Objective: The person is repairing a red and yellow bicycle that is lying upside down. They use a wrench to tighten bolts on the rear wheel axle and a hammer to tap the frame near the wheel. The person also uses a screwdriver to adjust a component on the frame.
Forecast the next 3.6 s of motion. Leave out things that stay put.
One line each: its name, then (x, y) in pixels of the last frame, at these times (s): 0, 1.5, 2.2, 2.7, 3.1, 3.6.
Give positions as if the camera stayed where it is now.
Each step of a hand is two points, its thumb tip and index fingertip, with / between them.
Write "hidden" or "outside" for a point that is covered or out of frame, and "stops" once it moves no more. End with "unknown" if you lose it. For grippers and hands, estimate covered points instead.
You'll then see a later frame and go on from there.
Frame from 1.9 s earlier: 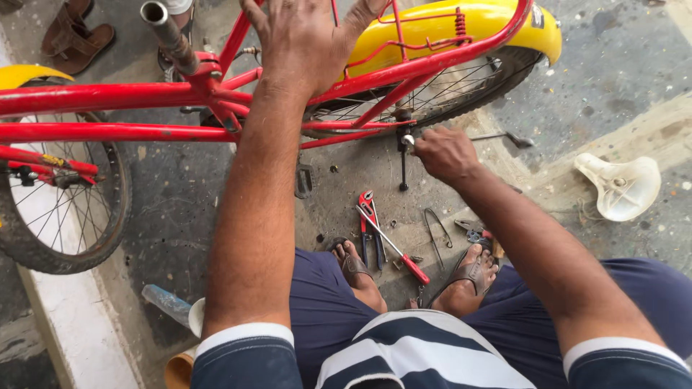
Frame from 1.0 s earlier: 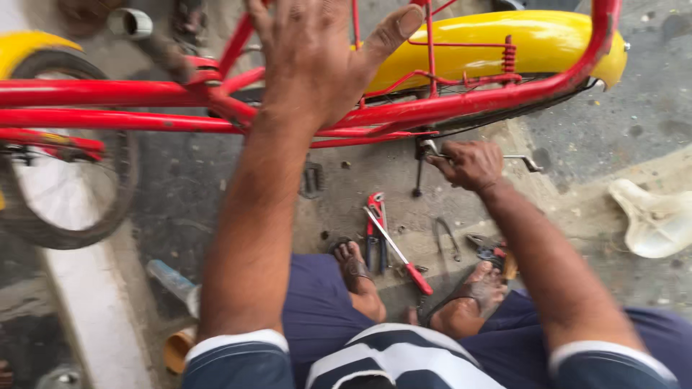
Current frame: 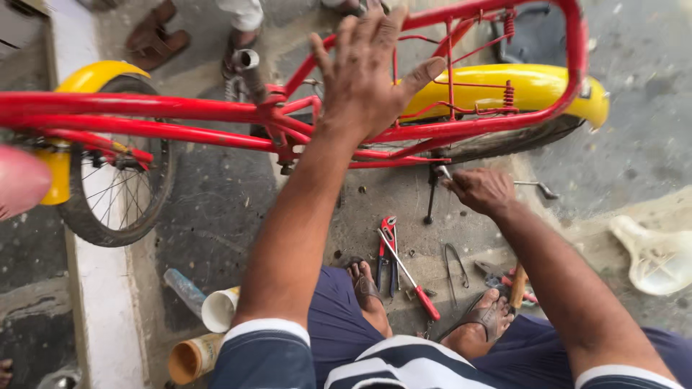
red and yellow bicycle: (276, 119) (286, 134) (298, 135) (284, 131) stops
silver offset ring wrench: (500, 182) (459, 252) stops
left hand: (438, 75)/(395, 13) (438, 73)/(399, 12) (511, 162)/(526, 65) (522, 156)/(515, 54) (522, 146)/(506, 63) (526, 139)/(509, 66)
right hand: (445, 189)/(463, 193) (476, 166)/(506, 158) (529, 134)/(511, 140) (521, 145)/(509, 128) (577, 123)/(537, 67) (575, 123)/(533, 112)

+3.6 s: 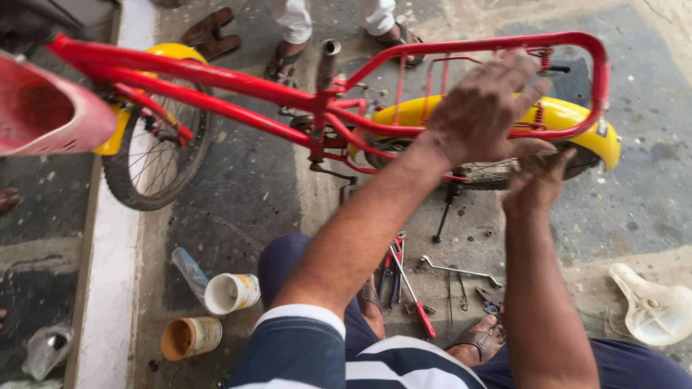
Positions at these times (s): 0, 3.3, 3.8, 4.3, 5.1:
red and yellow bicycle: (330, 117) hidden hidden (345, 106) (346, 110)
left hand: (548, 149)/(541, 86) (275, 186)/(265, 185) (362, 204)/(354, 206) (297, 182)/(288, 178) (408, 170)/(403, 171)

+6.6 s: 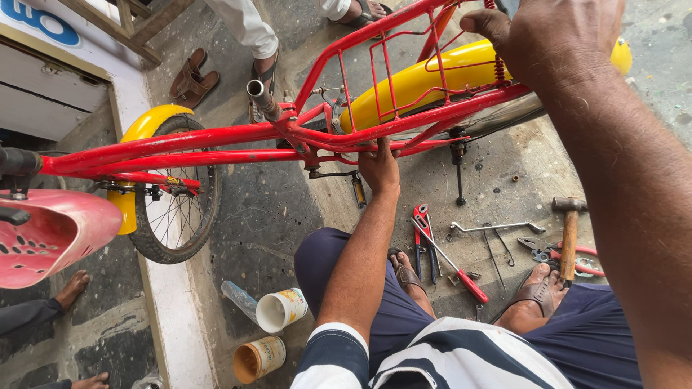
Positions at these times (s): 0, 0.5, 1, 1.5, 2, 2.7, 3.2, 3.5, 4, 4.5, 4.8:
red and yellow bicycle: (301, 134) (298, 133) (295, 133) (290, 135) (290, 135) (294, 140) (292, 133) (295, 142) (297, 135) (299, 136) (285, 162)
silver offset ring wrench: (496, 227) (496, 227) (496, 227) (484, 229) (512, 144) (497, 160) (501, 157) (505, 161) (510, 146) (515, 150) (520, 227)
left hand: (382, 131)/(380, 139) (391, 141)/(381, 147) (258, 97)/(251, 105) (241, 68)/(246, 82) (250, 63)/(253, 79) (248, 79)/(247, 91) (253, 67)/(255, 85) (255, 68)/(257, 86) (262, 66)/(262, 82) (267, 62)/(258, 75) (432, 41)/(391, 9)

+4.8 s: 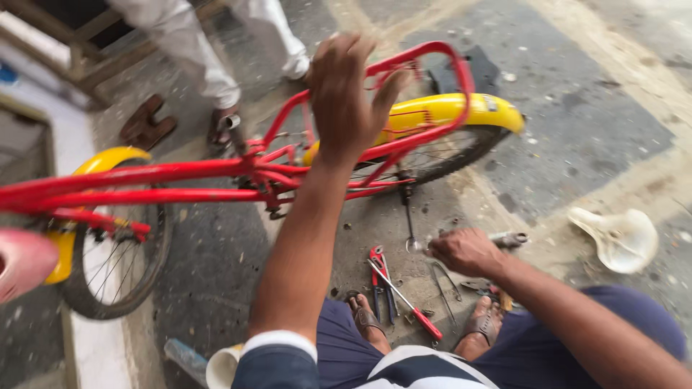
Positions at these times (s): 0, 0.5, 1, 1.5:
red and yellow bicycle: (265, 173) (279, 138) (288, 105) (290, 107)
silver offset ring wrench: (465, 242) (555, 46) (432, 81) (433, 90)
left hand: (393, 78)/(361, 52) (426, 95)/(391, 98) (423, 134)/(390, 123) (442, 137)/(405, 122)
right hand: (429, 250)/(445, 252) (539, 128)/(530, 112) (411, 133)/(409, 138) (406, 144)/(417, 147)

